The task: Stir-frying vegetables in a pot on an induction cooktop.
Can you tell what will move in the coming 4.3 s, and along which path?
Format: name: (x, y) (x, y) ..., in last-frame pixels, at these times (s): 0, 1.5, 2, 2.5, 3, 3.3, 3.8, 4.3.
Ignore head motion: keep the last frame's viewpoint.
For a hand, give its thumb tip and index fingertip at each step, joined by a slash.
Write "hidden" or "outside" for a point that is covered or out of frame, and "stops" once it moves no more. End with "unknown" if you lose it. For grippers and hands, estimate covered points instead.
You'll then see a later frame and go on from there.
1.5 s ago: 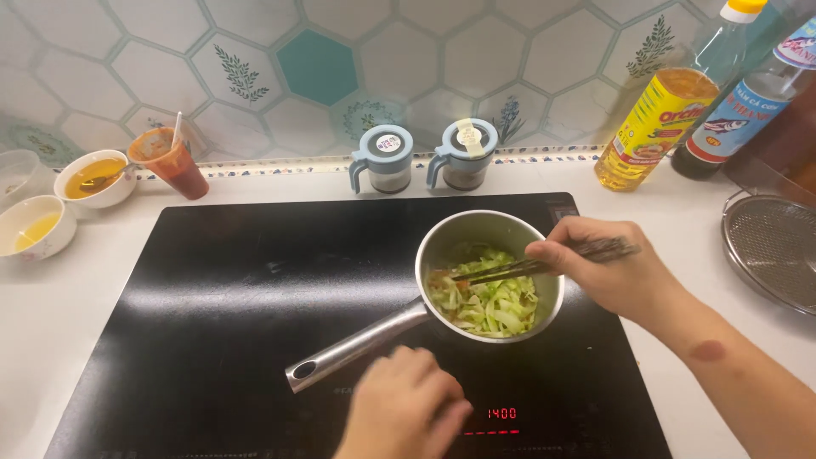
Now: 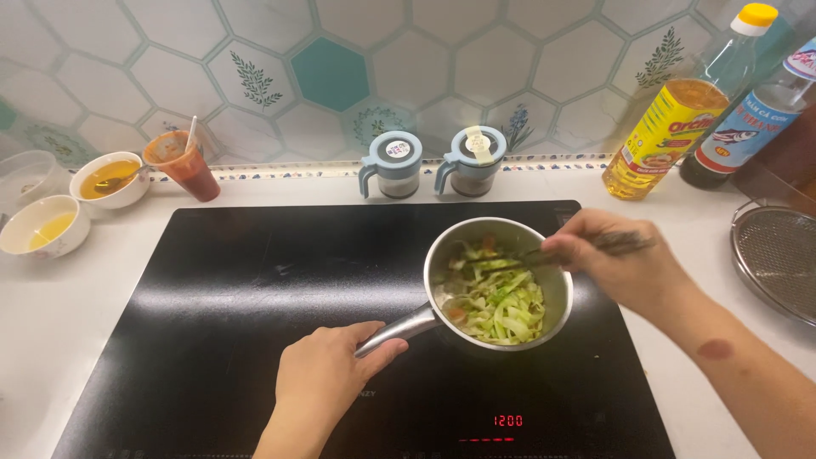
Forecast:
pair of dark chopsticks: (561, 255) (530, 302) (550, 281) (561, 268) (561, 283) (544, 286) (556, 282) (585, 246)
right hand: (556, 244)/(551, 247) (514, 304)/(513, 302) (543, 276)/(542, 279) (557, 262)/(557, 264) (552, 271)/(548, 278) (540, 278)/(537, 281) (540, 281)/(546, 279) (575, 234)/(575, 241)

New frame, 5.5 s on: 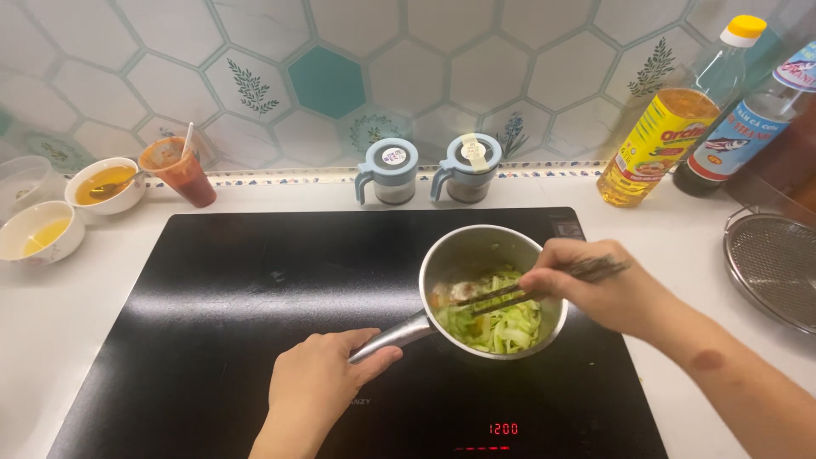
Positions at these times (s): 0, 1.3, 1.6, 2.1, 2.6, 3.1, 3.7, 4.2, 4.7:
pair of dark chopsticks: (543, 286) (538, 308) (568, 250) (574, 286) (570, 244) (535, 300) (543, 287) (550, 283) (564, 287)
right hand: (532, 282)/(532, 286) (521, 298)/(533, 305) (559, 242)/(565, 247) (567, 254)/(573, 272) (552, 241)/(552, 243) (514, 290)/(522, 300) (532, 286)/(534, 288) (548, 278)/(545, 282) (556, 277)/(554, 284)

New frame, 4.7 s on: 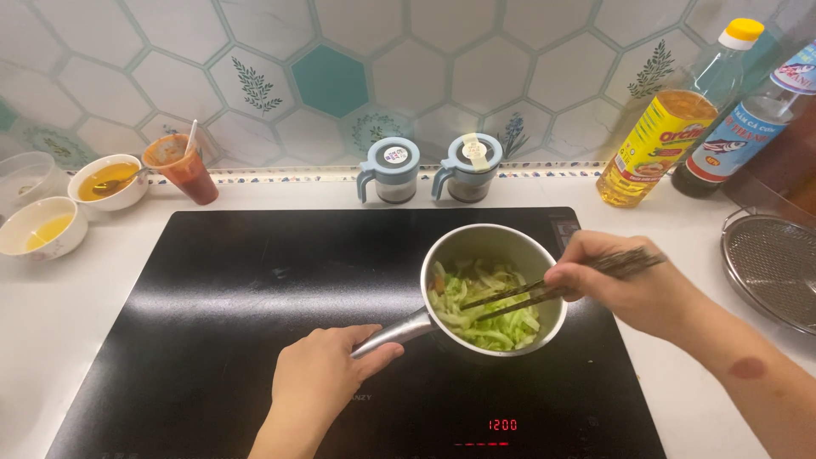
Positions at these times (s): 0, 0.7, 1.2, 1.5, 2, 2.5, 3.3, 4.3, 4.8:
pair of dark chopsticks: (564, 283) (538, 280) (544, 277) (565, 265) (583, 255) (578, 252) (522, 305) (550, 262) (561, 279)
right hand: (556, 273)/(554, 281) (529, 284)/(532, 281) (537, 275)/(536, 278) (535, 264)/(568, 268) (569, 229)/(573, 243) (562, 258)/(572, 252) (516, 319)/(523, 314) (538, 266)/(537, 264) (541, 266)/(541, 277)

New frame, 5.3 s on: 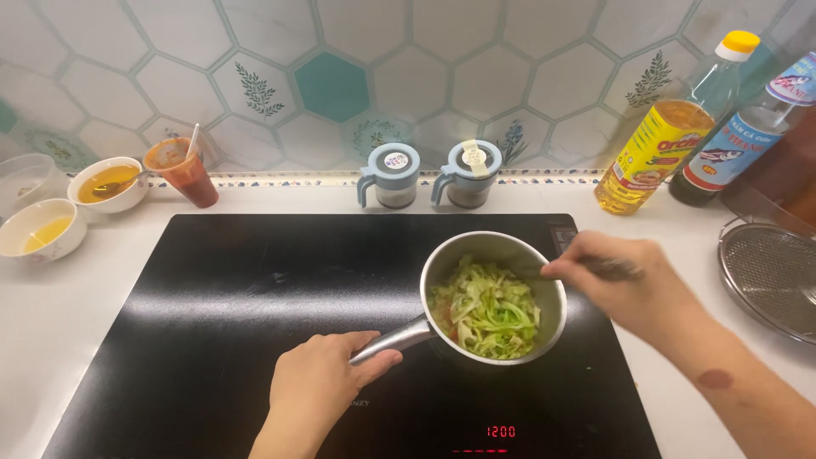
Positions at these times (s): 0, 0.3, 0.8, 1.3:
pair of dark chopsticks: (569, 269) (571, 277) (566, 265) (515, 289)
right hand: (559, 267)/(562, 267) (552, 277)/(556, 284) (548, 252)/(563, 263) (511, 278)/(515, 283)

